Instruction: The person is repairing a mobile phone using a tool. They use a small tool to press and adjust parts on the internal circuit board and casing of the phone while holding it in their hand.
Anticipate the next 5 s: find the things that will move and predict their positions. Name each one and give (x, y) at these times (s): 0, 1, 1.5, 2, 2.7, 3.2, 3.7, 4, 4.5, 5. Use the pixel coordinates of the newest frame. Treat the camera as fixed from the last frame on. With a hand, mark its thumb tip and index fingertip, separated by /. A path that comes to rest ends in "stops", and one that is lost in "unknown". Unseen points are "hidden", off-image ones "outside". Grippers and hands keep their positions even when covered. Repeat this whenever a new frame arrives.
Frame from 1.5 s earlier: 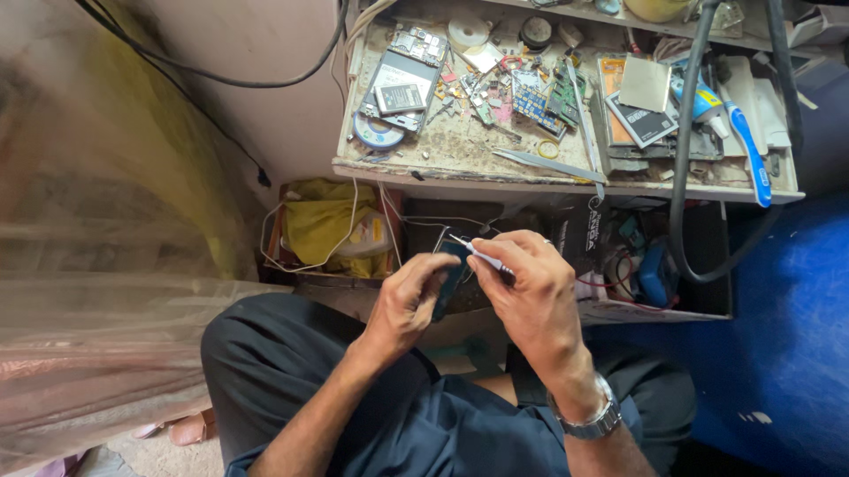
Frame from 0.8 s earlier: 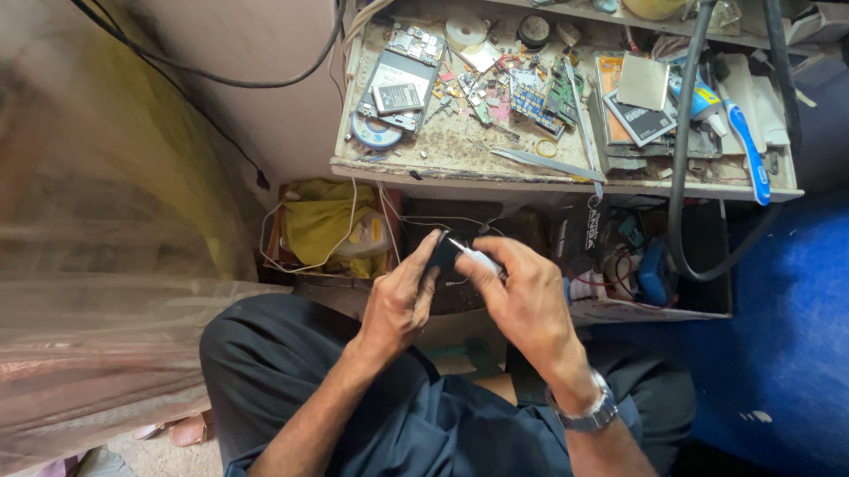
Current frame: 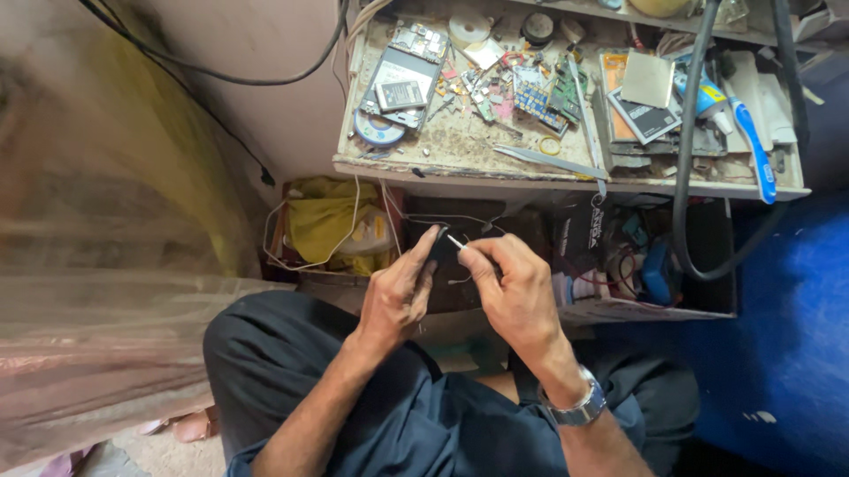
opened phone with teal interior: (440, 252) (438, 252) (437, 251) (437, 254) (431, 255) (433, 252) (437, 269) (445, 272) stops
small silver screwdriver: (463, 248) (476, 257) (476, 259) (474, 259) (592, 134) (558, 135) (546, 191) (475, 263) (475, 274) (481, 277)
left hand: (433, 267)/(434, 226) (426, 267)/(431, 225) (428, 267)/(432, 226) (426, 269)/(430, 227) (427, 264)/(422, 224) (426, 264)/(422, 224) (427, 265)/(428, 230) (436, 263)/(447, 253) (433, 262)/(442, 259) (434, 262)/(444, 260)
right hand: (465, 252)/(470, 247) (460, 254)/(469, 248) (458, 259)/(467, 244) (458, 256)/(466, 246) (565, 133)/(578, 124) (538, 142)/(553, 125) (531, 198)/(541, 176) (472, 266)/(468, 255) (465, 277)/(464, 266) (466, 281)/(469, 265)

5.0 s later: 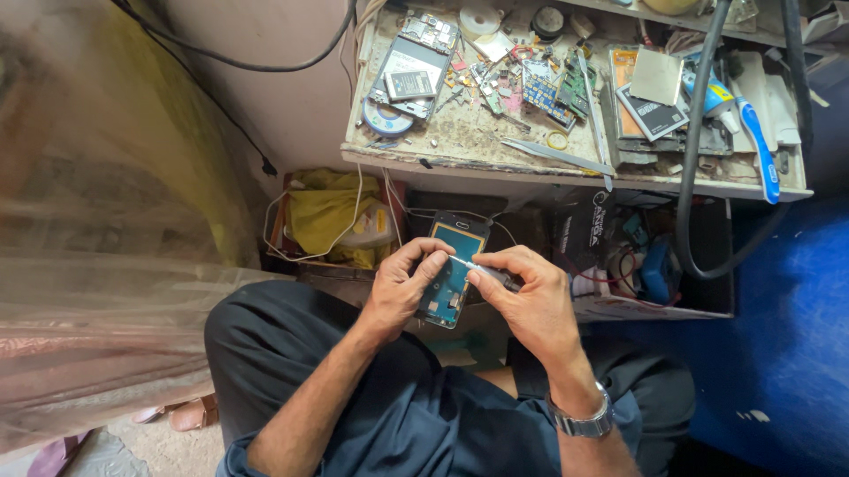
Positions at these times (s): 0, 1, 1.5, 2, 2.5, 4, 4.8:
opened phone with teal interior: (450, 270) (450, 267) (451, 265) (453, 262) (451, 255) (448, 256) (445, 253)
small silver screwdriver: (488, 273) (522, 259) (518, 258) (514, 258) (506, 256) (489, 245) (498, 252)
left hand: (441, 257)/(450, 256) (443, 264)/(452, 249) (444, 264)/(454, 251) (447, 268)/(457, 252) (440, 275)/(460, 255) (441, 269)/(442, 222) (439, 265)/(438, 221)
right hand: (473, 277)/(477, 261) (506, 256)/(514, 240) (500, 256)/(508, 239) (499, 256)/(506, 239) (495, 255)/(506, 240) (493, 245)/(494, 246) (485, 251)/(494, 240)

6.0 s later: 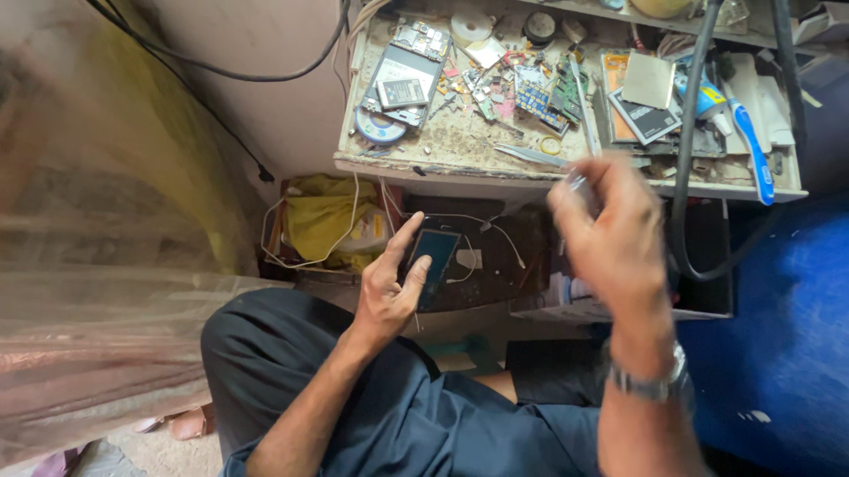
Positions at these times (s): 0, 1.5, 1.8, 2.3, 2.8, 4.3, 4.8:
opened phone with teal interior: (432, 260) (431, 260) (430, 260) (431, 259) (431, 259) (444, 275) (443, 272)
small silver screwdriver: (576, 184) (549, 85) (554, 70) (538, 108) (523, 99) (477, 272) (486, 279)
stack of green and blue circuit boards: (554, 94) (534, 82) (542, 73) (553, 70) (556, 57) (574, 87) (574, 87)
left hand: (427, 259)/(416, 214) (425, 264)/(419, 220) (423, 264)/(416, 221) (425, 264)/(418, 220) (424, 263)/(419, 220) (438, 269)/(443, 268) (432, 262)/(440, 264)
right hand: (557, 192)/(574, 173) (523, 95)/(557, 77) (537, 92)/(564, 67) (529, 115)/(537, 106) (506, 108)/(526, 93) (461, 288)/(471, 255) (475, 286)/(481, 268)

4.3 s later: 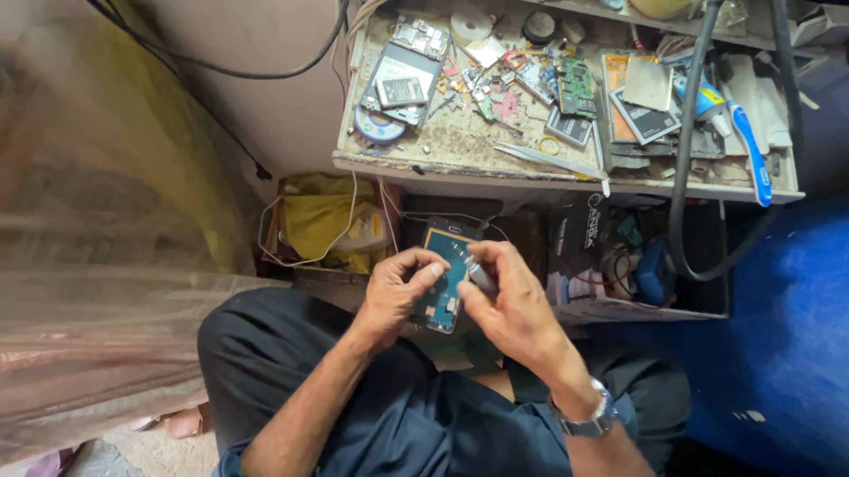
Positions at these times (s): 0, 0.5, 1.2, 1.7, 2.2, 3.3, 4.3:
opened phone with teal interior: (444, 274) (444, 272) (444, 273) (446, 272) (446, 269) (447, 255) (441, 250)
small silver screwdriver: (478, 272) (487, 279) (488, 277) (494, 272) (510, 256) (497, 252) (476, 243)
right hand: (462, 288)/(472, 255) (476, 286)/(482, 268) (475, 284)/(481, 267) (483, 274)/(491, 259) (493, 253)/(506, 244) (482, 250)/(497, 241) (482, 240)/(488, 244)

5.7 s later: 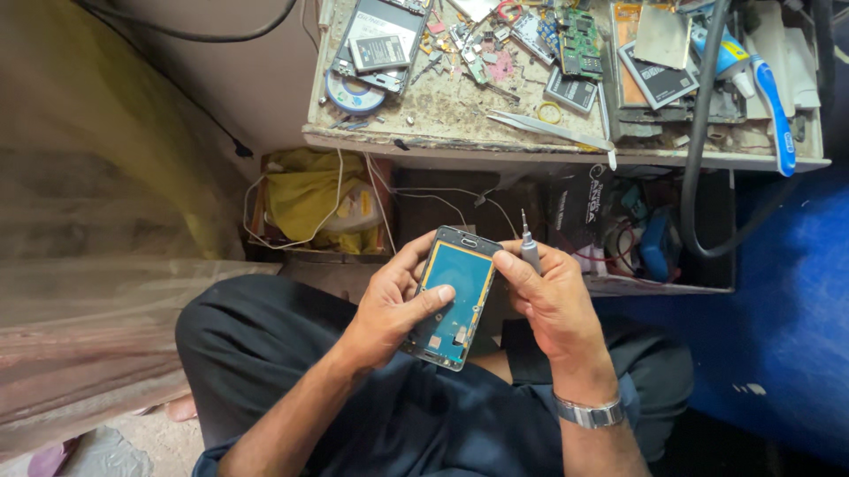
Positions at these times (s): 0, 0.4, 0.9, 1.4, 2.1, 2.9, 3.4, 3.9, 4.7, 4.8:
opened phone with teal interior: (452, 298) (452, 298) (425, 291) (432, 282) stops
small silver screwdriver: (529, 248) (529, 247) (560, 207) (530, 67) (583, 42) (546, 43) (489, 75) (610, 40) outside outside
stack of green and blue circuit boards: (580, 45) (580, 45) (580, 45) (580, 45) (580, 45) (580, 45) (580, 45) (579, 41) (627, 5) outside
narrow green circuit strip: (472, 61) (472, 61) (472, 61) (472, 61) (472, 61) (472, 61) (435, 43) (428, 78) stops
left hand: (450, 291)/(449, 232) (450, 292)/(449, 234) (424, 251)/(434, 248) (440, 255)/(441, 241) (444, 257)/(444, 246) (446, 258)/(447, 246) (445, 256)/(442, 238) (445, 259)/(446, 247) stops
right hand: (501, 258)/(493, 253) (501, 260)/(493, 254) (535, 212)/(525, 217) (497, 77)/(530, 91) (539, 54)/(543, 77) (503, 42)/(509, 72) (456, 80)/(465, 86) (558, 64)/(604, 25) outside outside

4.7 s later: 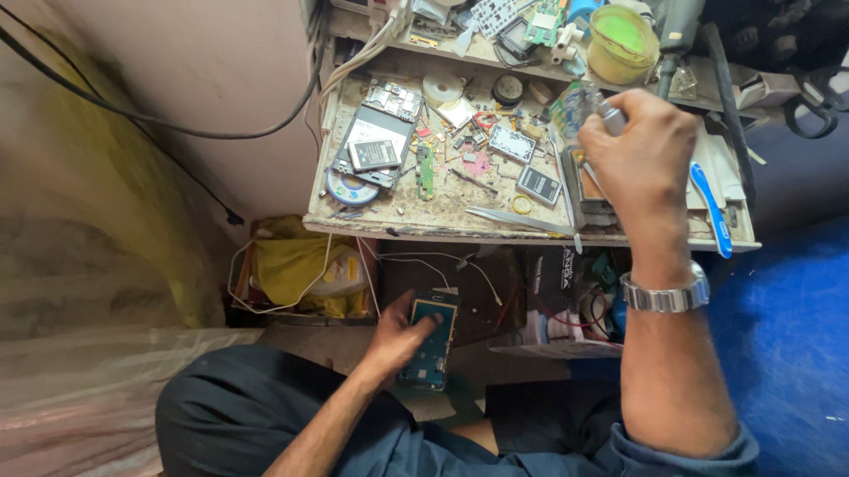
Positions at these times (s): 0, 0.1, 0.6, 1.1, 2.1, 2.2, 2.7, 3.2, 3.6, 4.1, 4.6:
small silver screwdriver: (609, 115) (635, 111) (602, 155) (589, 129) (587, 209) (552, 257) (478, 334) (480, 339) (483, 341) (475, 333) (470, 334)
stack of green and blue circuit boards: (578, 110) (601, 104) (597, 131) (582, 120) (600, 156) stops
left hand: (437, 318)/(437, 308) (437, 317)/(438, 307) (436, 318)/(436, 306) (435, 317)/(433, 305) (438, 322)/(424, 276) (440, 321)/(441, 296) (438, 325)/(446, 316) (436, 323)/(447, 319) (439, 327)/(445, 319) (442, 336)/(447, 321) (440, 339)/(448, 321)
right hand: (596, 116)/(602, 110) (619, 109)/(627, 107) (591, 157)/(602, 144) (571, 140)/(585, 115) (560, 216)/(572, 186) (531, 270)/(540, 240) (464, 343)/(471, 319) (465, 349)/(471, 322) (467, 345)/(474, 325) (461, 333)/(469, 314) (454, 333)/(463, 314)

